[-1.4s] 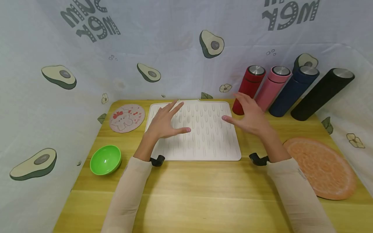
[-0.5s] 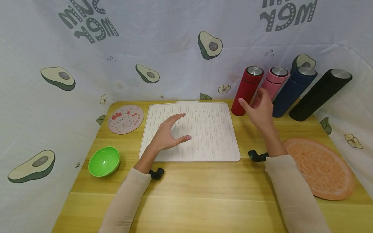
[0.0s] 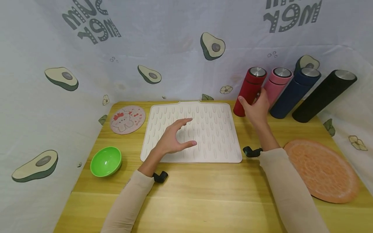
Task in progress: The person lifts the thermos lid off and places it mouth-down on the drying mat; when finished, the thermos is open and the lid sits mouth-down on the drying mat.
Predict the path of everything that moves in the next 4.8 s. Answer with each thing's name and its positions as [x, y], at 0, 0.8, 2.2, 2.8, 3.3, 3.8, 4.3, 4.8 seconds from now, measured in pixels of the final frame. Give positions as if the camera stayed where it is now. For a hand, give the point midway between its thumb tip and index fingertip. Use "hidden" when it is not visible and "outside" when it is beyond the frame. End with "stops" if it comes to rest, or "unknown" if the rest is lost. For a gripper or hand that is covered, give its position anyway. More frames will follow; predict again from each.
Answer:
red thermos body: [247, 95] [249, 106] [217, 135] [217, 132] [212, 131] [218, 133] [220, 135] [221, 132]
red lid with steel top: [256, 74] [250, 76] [192, 127] [191, 124] [187, 122] [190, 127] [192, 130] [192, 125]
left hand: [201, 131] [200, 124] [202, 127] [201, 124] [197, 119] [198, 127] [200, 131] [199, 125]
right hand: [257, 90] [257, 93] [213, 135] [214, 134] [211, 132] [215, 133] [217, 136] [218, 133]

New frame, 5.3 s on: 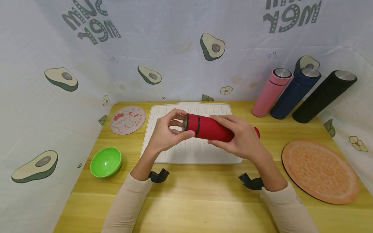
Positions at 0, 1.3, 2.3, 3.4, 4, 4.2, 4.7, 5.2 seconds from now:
red thermos body: [221, 130] [222, 131] [225, 131] [226, 130] [226, 128] [226, 125] [241, 109] [251, 103]
red lid with steel top: [191, 124] [193, 126] [196, 126] [196, 126] [192, 122] [190, 120] [182, 117] [165, 118]
left hand: [198, 124] [198, 123] [201, 126] [203, 128] [199, 121] [196, 120] [189, 116] [174, 116]
right hand: [217, 132] [219, 132] [222, 132] [222, 132] [222, 129] [225, 127] [245, 109] [261, 95]

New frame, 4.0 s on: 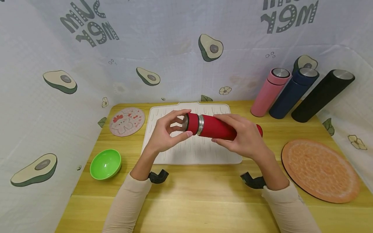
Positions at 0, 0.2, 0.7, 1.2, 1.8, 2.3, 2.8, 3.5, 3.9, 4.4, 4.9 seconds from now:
red thermos body: [224, 129] [225, 126] [240, 113] [252, 103] [249, 94] stops
red lid with steel top: [191, 123] [189, 121] [181, 120] [165, 120] [158, 126] [157, 129] stops
left hand: [197, 122] [195, 120] [188, 117] [173, 117] [163, 125] [163, 128] [164, 128] [168, 125] [174, 124] [182, 122] [192, 122]
right hand: [221, 130] [224, 127] [244, 110] [259, 96] [256, 87] [257, 86] [258, 90] [271, 94] [283, 93] [281, 90] [279, 89]

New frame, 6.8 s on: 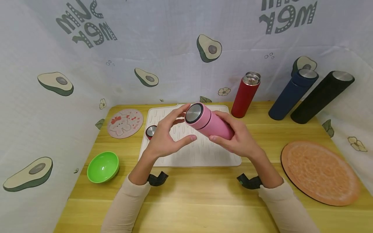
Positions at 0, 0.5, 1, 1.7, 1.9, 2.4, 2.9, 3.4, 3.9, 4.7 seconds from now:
pink thermos body: [219, 127] [214, 136] [214, 135] [215, 132] [217, 132] [216, 134] [215, 134] [218, 134] stops
pink lid with steel top: [198, 115] [188, 131] [188, 130] [190, 127] [192, 127] [191, 130] [190, 130] [193, 131] stops
left hand: [200, 121] [198, 131] [199, 129] [200, 128] [199, 129] [198, 130] [196, 128] [201, 132] stops
right hand: [218, 126] [211, 137] [213, 138] [217, 135] [217, 134] [217, 136] [217, 136] [219, 136] stops

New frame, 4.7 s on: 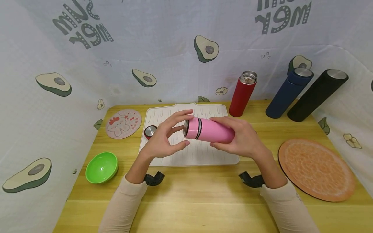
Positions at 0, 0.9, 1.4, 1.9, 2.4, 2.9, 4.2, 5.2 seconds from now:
pink thermos body: [217, 131] [216, 131] [217, 131] [216, 132] [219, 122] [242, 113] [259, 97] [261, 99]
pink lid with steel top: [192, 128] [190, 128] [191, 128] [187, 129] [184, 125] [177, 120] [171, 134] [171, 133]
left hand: [198, 130] [197, 126] [199, 130] [197, 127] [193, 123] [186, 118] [180, 132] [181, 131]
right hand: [218, 134] [219, 133] [219, 133] [219, 133] [227, 124] [254, 105] [276, 86] [278, 90]

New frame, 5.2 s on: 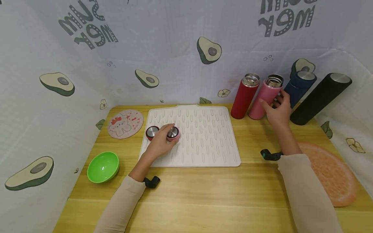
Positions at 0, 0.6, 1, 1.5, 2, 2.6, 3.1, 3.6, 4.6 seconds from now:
dark blue thermos: [297, 91] [297, 91] [297, 91] [292, 96] [292, 101] [272, 105] [232, 118] [211, 131] [212, 128]
left hand: [182, 132] [187, 130] [194, 130] [204, 132] [209, 132] [209, 127] [201, 123] [203, 128] [201, 125]
right hand: [280, 93] [290, 100] [301, 99] [304, 93] [301, 97] [277, 103] [237, 119] [217, 133] [221, 132]

